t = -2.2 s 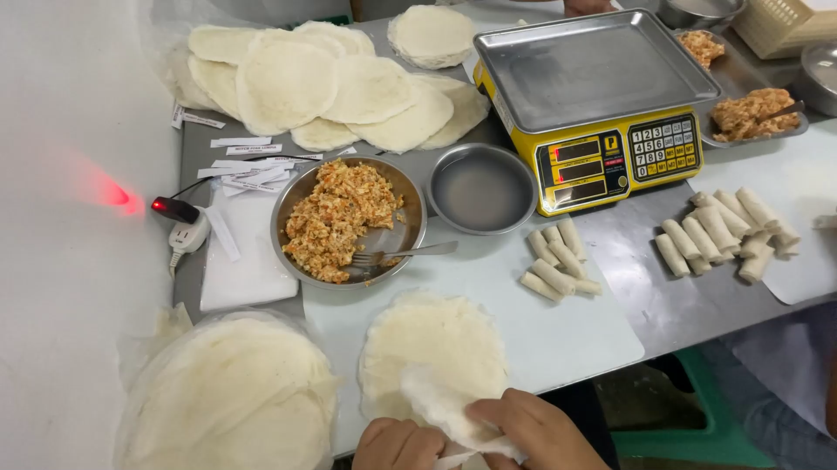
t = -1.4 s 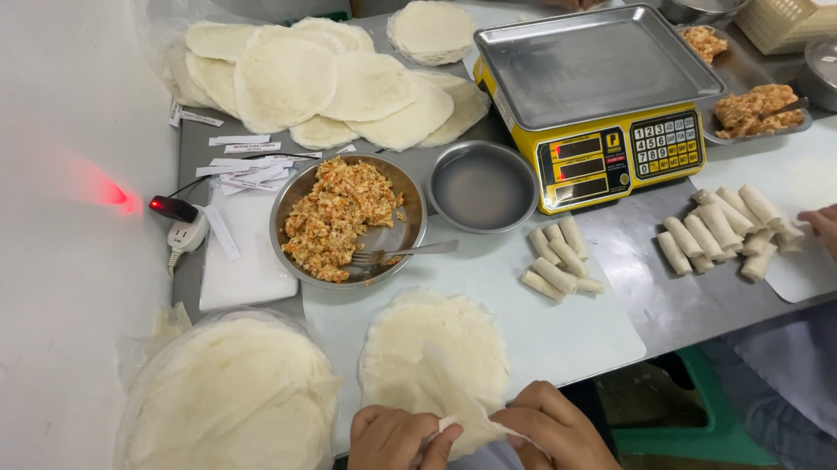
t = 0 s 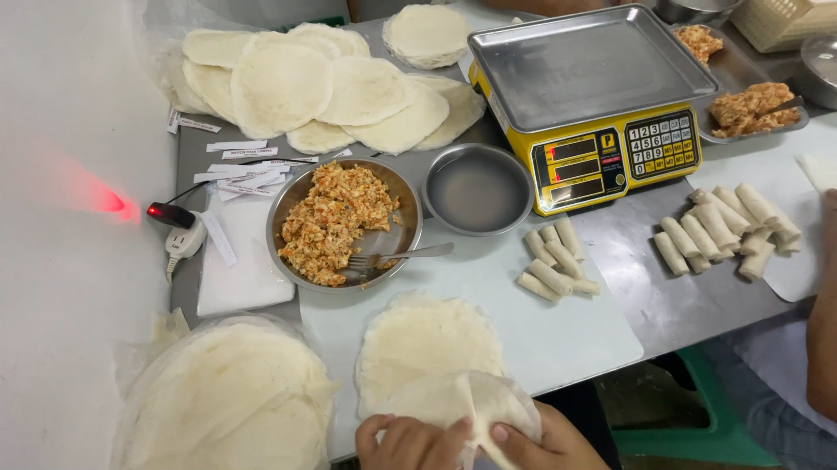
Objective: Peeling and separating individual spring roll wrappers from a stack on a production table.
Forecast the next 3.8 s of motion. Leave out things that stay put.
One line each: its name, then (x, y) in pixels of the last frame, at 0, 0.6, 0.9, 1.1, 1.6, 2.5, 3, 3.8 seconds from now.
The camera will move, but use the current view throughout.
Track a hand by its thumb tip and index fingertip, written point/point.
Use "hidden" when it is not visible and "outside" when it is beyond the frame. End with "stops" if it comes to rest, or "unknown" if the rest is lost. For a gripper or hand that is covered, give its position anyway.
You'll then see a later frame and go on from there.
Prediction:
thin spring roll wrapper with holes: (471, 411) (432, 410) (456, 392) (473, 398) (463, 409) (491, 418) (522, 426) (616, 384)
round spring roll wrapper: hidden hidden hidden hidden hidden (446, 440) (440, 434) (451, 384)
left hand: (467, 444)/(466, 420) (449, 454)/(446, 449) (527, 458)/outside (474, 453)/(478, 460) (471, 453)/(458, 431) (424, 423)/(410, 445) (416, 421)/(407, 443) (397, 357)/(397, 388)
right hand: (491, 429)/(467, 413) outside/(460, 456) (523, 453)/(459, 398) (489, 445)/(458, 412) (480, 461)/(503, 463) (525, 401)/(522, 413) (568, 395)/(564, 409) (694, 362)/(682, 380)

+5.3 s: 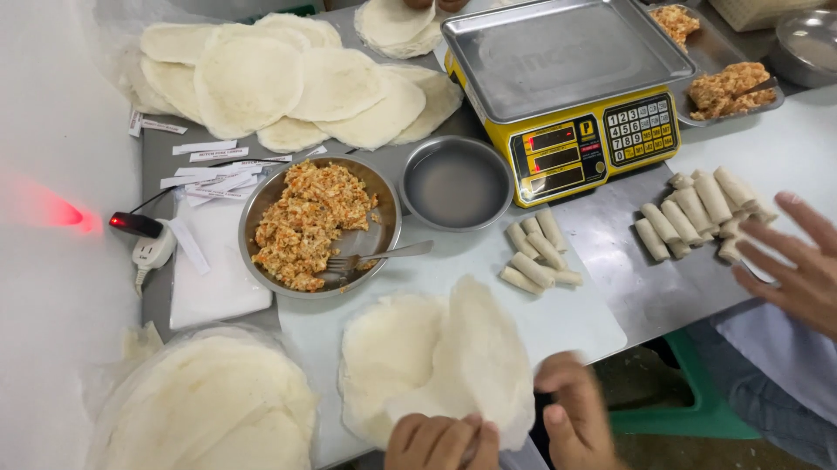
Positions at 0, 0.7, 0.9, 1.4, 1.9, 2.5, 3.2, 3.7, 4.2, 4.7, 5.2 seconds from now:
thin spring roll wrapper with holes: (477, 372) (478, 376) (478, 384) (472, 391) (471, 386) (497, 386) (459, 414) (491, 397) (487, 417) (478, 401) (448, 409)
left hand: (484, 421)/(492, 425) (501, 438)/(493, 437) (476, 438)/(489, 429) (487, 437)/(488, 452) (474, 430)/(476, 448) (481, 435)/(486, 424) (448, 422)/(451, 421) (439, 422)/(420, 433) (441, 411)/(442, 427) (464, 435)/(453, 452) outside/(434, 394)
right hand: (556, 409)/(541, 390) (507, 432)/(509, 421) (498, 426)/(499, 415) (492, 433)/(501, 444) (493, 442)/(498, 437) (479, 438)/(492, 413) (507, 420)/(496, 423) (519, 391)/(511, 396) (501, 407)/(499, 378) (502, 401)/(499, 377) (498, 414)/(476, 413)

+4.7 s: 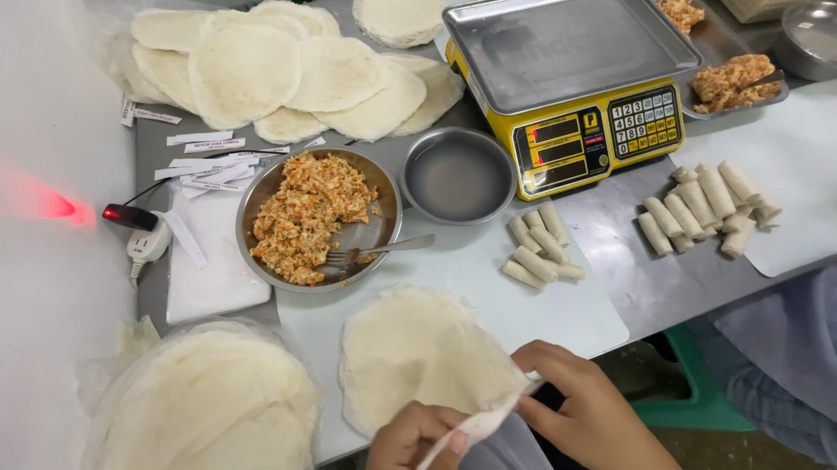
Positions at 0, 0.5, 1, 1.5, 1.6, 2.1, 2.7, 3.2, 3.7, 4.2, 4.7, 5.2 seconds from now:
thin spring roll wrapper with holes: (481, 398) (451, 406) (466, 427) (471, 425) (474, 425) (471, 424) (468, 423) (474, 418) (475, 433) (604, 357) (594, 382) (572, 382)
round spring roll wrapper: hidden hidden hidden hidden hidden hidden hidden hidden hidden (362, 426) (442, 393) (416, 366)
left hand: (468, 433)/(456, 449) (467, 469)/(437, 390) (402, 455)/(418, 458) (442, 443)/(444, 447) (461, 444)/(434, 433) (434, 447)/(432, 452) (471, 459)/(438, 429) (450, 422)/(429, 443) (464, 429)/(446, 442) (295, 413)/(307, 429) (386, 354)/(391, 360) (479, 434)/(482, 404)
right hand: (505, 398)/(502, 374) (502, 411)/(480, 410) (515, 409)/(496, 396) (516, 385)/(506, 395) (509, 406)/(500, 412) (518, 414)/(501, 407) (506, 429)/(492, 420) (498, 423)/(495, 409) (485, 440)/(483, 428) (671, 338)/(656, 347) (648, 352)/(640, 377) (645, 360)/(607, 328)

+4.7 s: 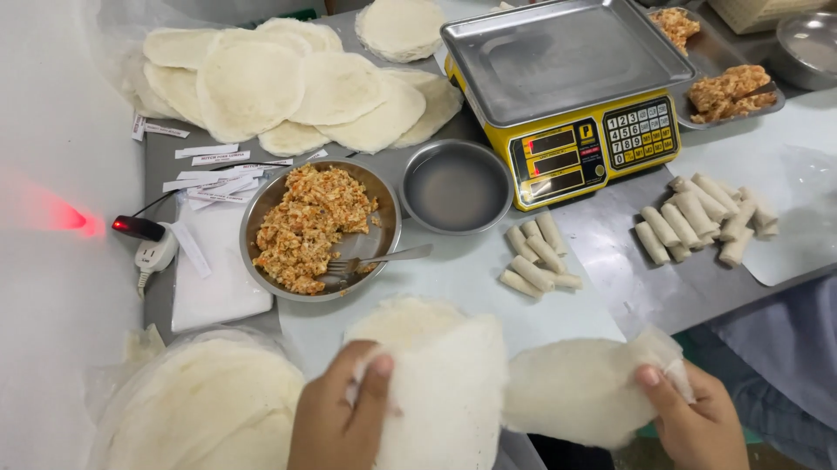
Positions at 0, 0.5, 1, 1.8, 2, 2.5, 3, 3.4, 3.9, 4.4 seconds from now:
thin spring roll wrapper with holes: (591, 389) (568, 389) (461, 395) (455, 391) (459, 395) (469, 405) (483, 407) (482, 419) (510, 370) (500, 407)
round spring roll wrapper: (438, 398) (418, 371) stops
left hand: (383, 360)/(389, 366) (476, 440)/(480, 410) (442, 379)/(454, 380) (474, 427)/(477, 436) (476, 433)/(478, 446) (474, 440)/(474, 460) (483, 421)/(485, 437) (491, 431)/(480, 408) (481, 408)/(494, 421) (503, 414)/(493, 420)
right hand: (645, 358)/(638, 383) (640, 366)/(603, 335) outside/(499, 429) (491, 442)/(500, 432) (481, 464)/(503, 434) (506, 413)/(509, 419) (526, 403)/(526, 407) (525, 416)/(524, 428) (513, 406)/(510, 383) (530, 418)/(518, 408)

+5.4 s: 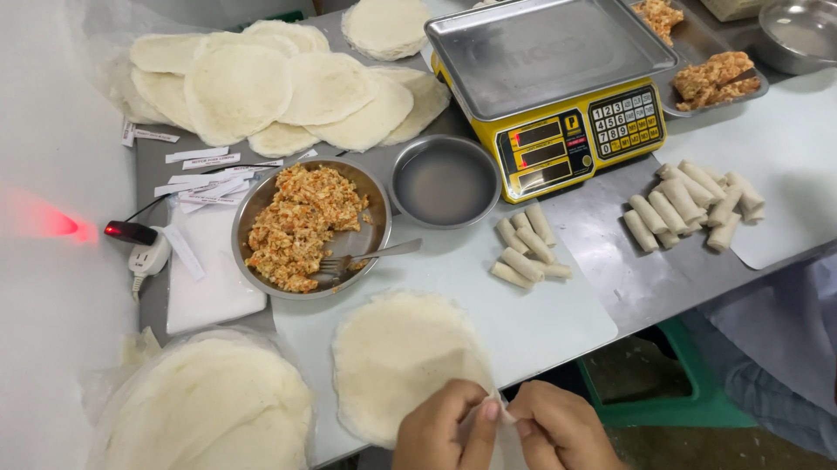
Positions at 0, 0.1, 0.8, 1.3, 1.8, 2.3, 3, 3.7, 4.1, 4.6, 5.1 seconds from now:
thin spring roll wrapper with holes: (490, 411) (490, 412) (502, 423) (501, 411) (536, 413) (553, 400) (524, 378) (482, 353) (511, 431) (577, 414) (624, 391)
round spring roll wrapper: hidden hidden hidden hidden (440, 431) (415, 422) (399, 391) (389, 370) (439, 443) (398, 448) (405, 377)
left hand: (494, 407)/(483, 404) (490, 406)/(482, 426) (462, 428)/(466, 437) (500, 438)/(463, 454) (394, 407)/(398, 435) (342, 391)/(347, 418) (339, 353)/(340, 372) (437, 405)/(449, 401) (429, 441)/(424, 414) (343, 452)/(345, 405) (341, 406)/(342, 420)
right hand: (519, 415)/(520, 433) (505, 414)/(514, 430) (511, 403)/(511, 405) (506, 433)/(503, 434) (593, 369)/(583, 384) (633, 342)/(623, 359) (576, 315)/(570, 325) (488, 415)/(466, 408) (566, 390)/(538, 391) (670, 380)/(645, 371) (663, 360)/(652, 376)

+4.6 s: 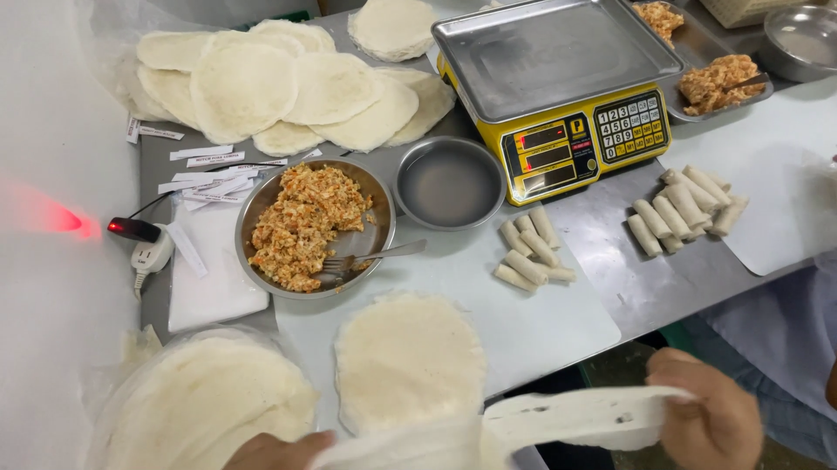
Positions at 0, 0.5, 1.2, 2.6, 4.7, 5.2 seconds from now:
thin spring roll wrapper with holes: (582, 418) (628, 394) (597, 398) (413, 369) stops
round spring roll wrapper: (399, 449) (407, 378) (414, 372) hidden hidden hidden
thick stack of spring roll wrappers: (209, 409) (209, 409) (209, 409) (209, 409) (535, 348) (224, 420)
left hand: (344, 452)/(346, 405) (343, 406)/(344, 420) (394, 362)/(364, 323) (333, 447)/(298, 397) unknown
right hand: (676, 385)/(650, 375) (667, 365)/(655, 380) (609, 396)/(591, 397) (525, 361)/(507, 357) (561, 350)/(549, 319) (333, 387)/(324, 347)

